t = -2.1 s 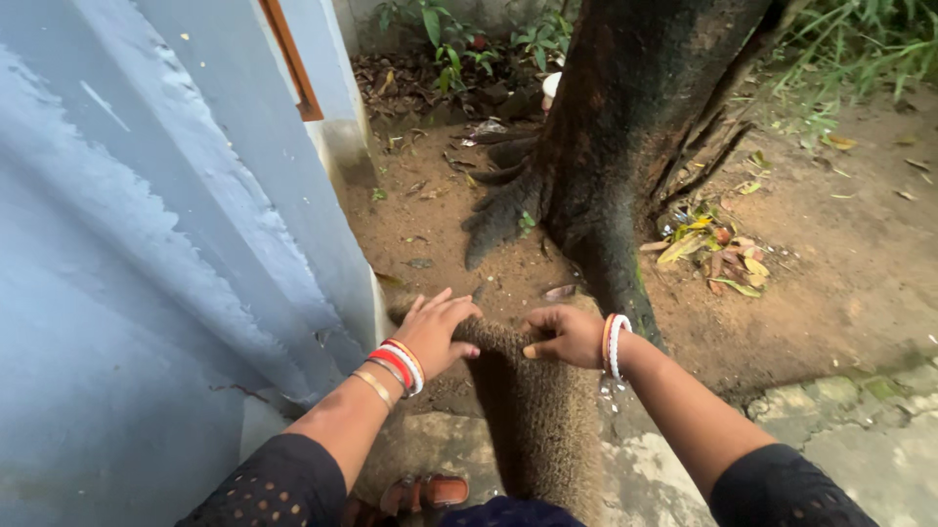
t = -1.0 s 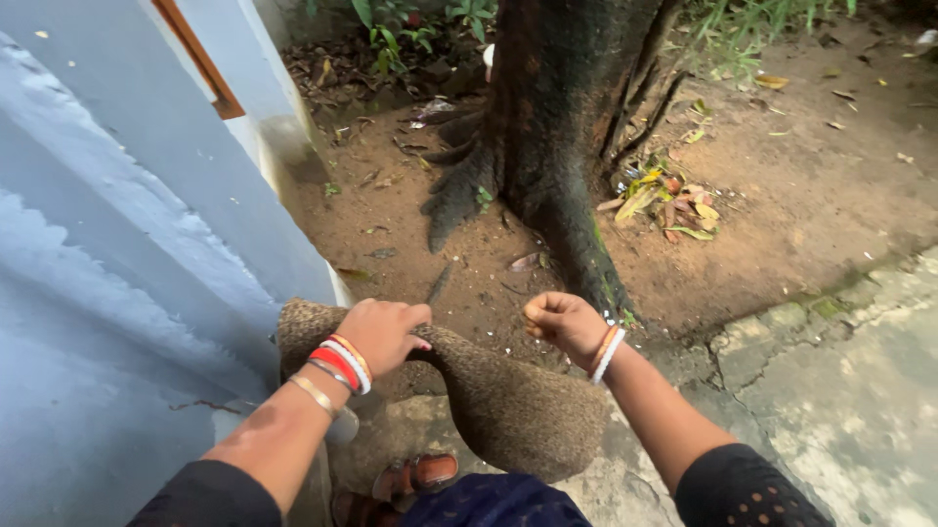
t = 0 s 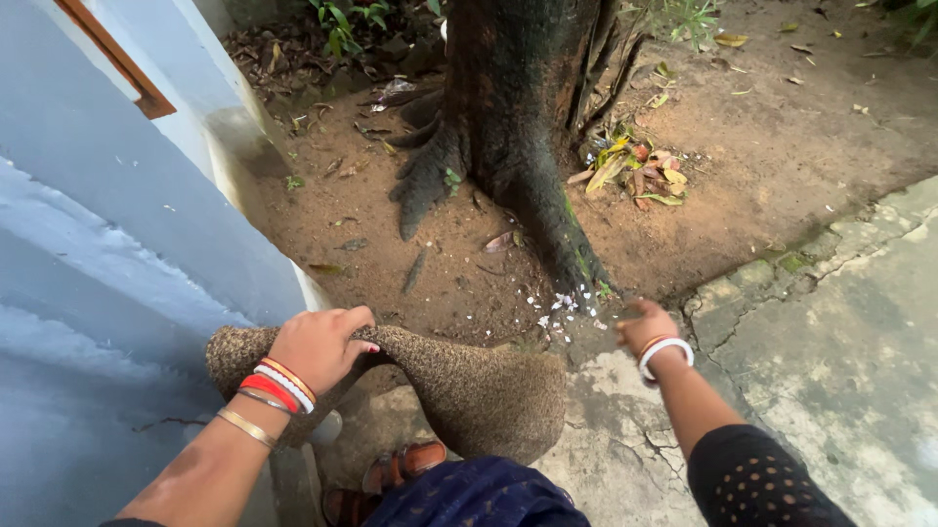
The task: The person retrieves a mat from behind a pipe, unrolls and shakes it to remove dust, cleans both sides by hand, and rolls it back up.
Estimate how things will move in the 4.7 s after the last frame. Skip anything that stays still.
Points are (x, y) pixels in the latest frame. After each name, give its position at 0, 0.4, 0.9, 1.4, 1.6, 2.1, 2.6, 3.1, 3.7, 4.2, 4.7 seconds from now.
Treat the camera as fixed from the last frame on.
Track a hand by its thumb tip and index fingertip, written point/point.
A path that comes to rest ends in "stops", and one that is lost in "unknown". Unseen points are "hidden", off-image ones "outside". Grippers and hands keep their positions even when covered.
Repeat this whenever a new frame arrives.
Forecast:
brown woven doormat: (410, 378) (410, 345) (415, 349) (426, 356) (428, 356) (406, 348) (381, 361) (384, 363) (406, 351) (552, 307) (349, 321)
left hand: (373, 344)/(365, 324) (371, 322)/(361, 306) (379, 316)/(370, 300) (387, 319)/(383, 301) (390, 318)/(384, 300) (352, 327)/(348, 310) (340, 339)/(332, 322) (332, 338)/(325, 321) (309, 338)/(302, 322) (280, 414)/(244, 393) (227, 459)/(203, 445)
right hand: (616, 325)/(625, 307) (589, 369)/(593, 358) (576, 359)/(575, 355) (565, 360)/(568, 361) (562, 364)/(564, 364) (655, 348)/(663, 358) (704, 230)/(744, 224) (503, 382)/(483, 320) (480, 319)/(477, 286) (562, 271)/(587, 263) (304, 286)/(311, 274)

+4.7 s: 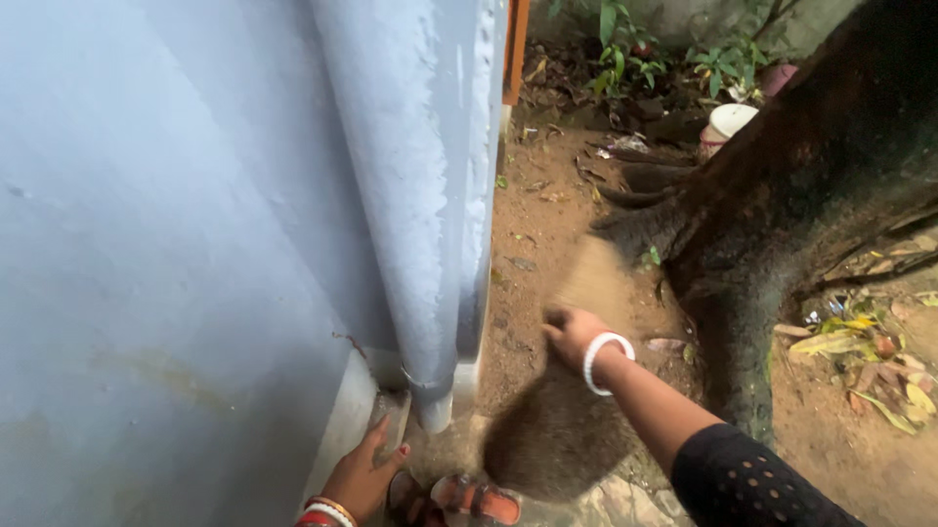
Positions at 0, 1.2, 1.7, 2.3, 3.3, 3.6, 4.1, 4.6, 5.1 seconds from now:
brown woven doormat: (569, 388) (609, 367) (566, 391) (697, 478) (721, 512) (697, 444) (527, 377) (705, 522) (508, 361)
left hand: (405, 449)/(384, 415) (406, 426)/(394, 403) (433, 421)/(423, 401) (439, 412)/(427, 390) (452, 400)/(438, 379) (436, 408)/(422, 388) (413, 407)/(400, 391) (450, 399)/(434, 376) (460, 405)/(439, 350)
right hand: (548, 329)/(553, 318) (550, 299)/(562, 297) (622, 336)/(638, 338) (688, 363)/(706, 372) (745, 429)/(765, 444) (640, 343)/(650, 351) (581, 308)/(599, 316) (735, 410)/(752, 421) (514, 285)/(526, 278)

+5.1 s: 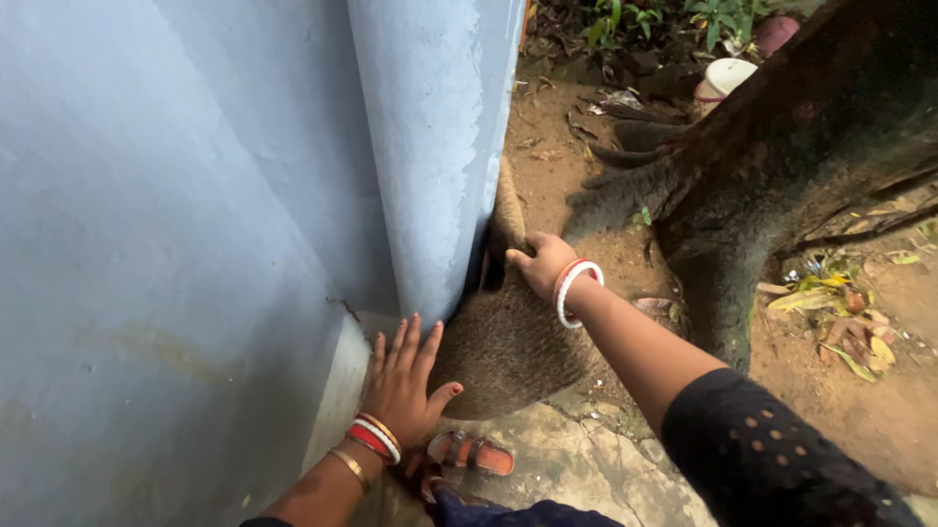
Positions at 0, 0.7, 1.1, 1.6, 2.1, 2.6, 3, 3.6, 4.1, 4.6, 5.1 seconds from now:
brown woven doormat: (506, 334) (679, 467) (526, 343) (500, 352) (575, 421) (599, 447) (580, 476) (628, 482) (611, 523) (605, 520) (614, 491)
left hand: (457, 383)/(433, 325) (457, 401)/(437, 339) (433, 413)/(404, 350) (507, 426)/(439, 339) (522, 378)/(536, 360) (593, 383)/(567, 376) (591, 389)/(564, 384) (623, 399)/(597, 391) (605, 409)/(603, 402) (607, 427)/(605, 417) (619, 417)/(603, 407)
right hand: (513, 253)/(525, 245) (714, 345)/(722, 351) (534, 267)/(538, 264) (555, 270)/(563, 286) (632, 344)/(628, 341) (688, 389)/(670, 395) (666, 402)/(670, 372) (705, 379)/(725, 389) (645, 457)/(646, 442) (627, 440)/(629, 443) (711, 391)/(709, 412)

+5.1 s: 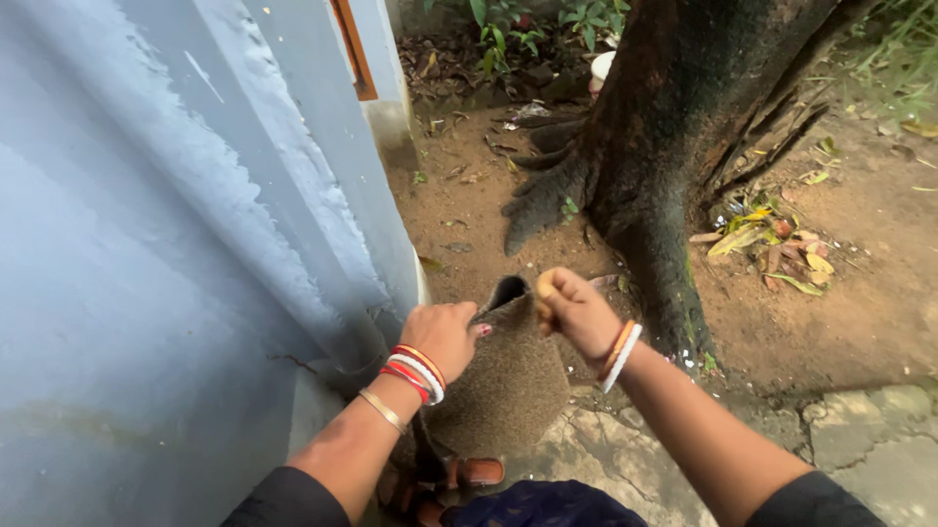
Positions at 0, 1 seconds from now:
brown woven doormat: (491, 384) (505, 360)
left hand: (480, 326)/(468, 324) (477, 298)/(456, 299)
right hand: (538, 283)/(542, 300) (681, 354)/(704, 331)

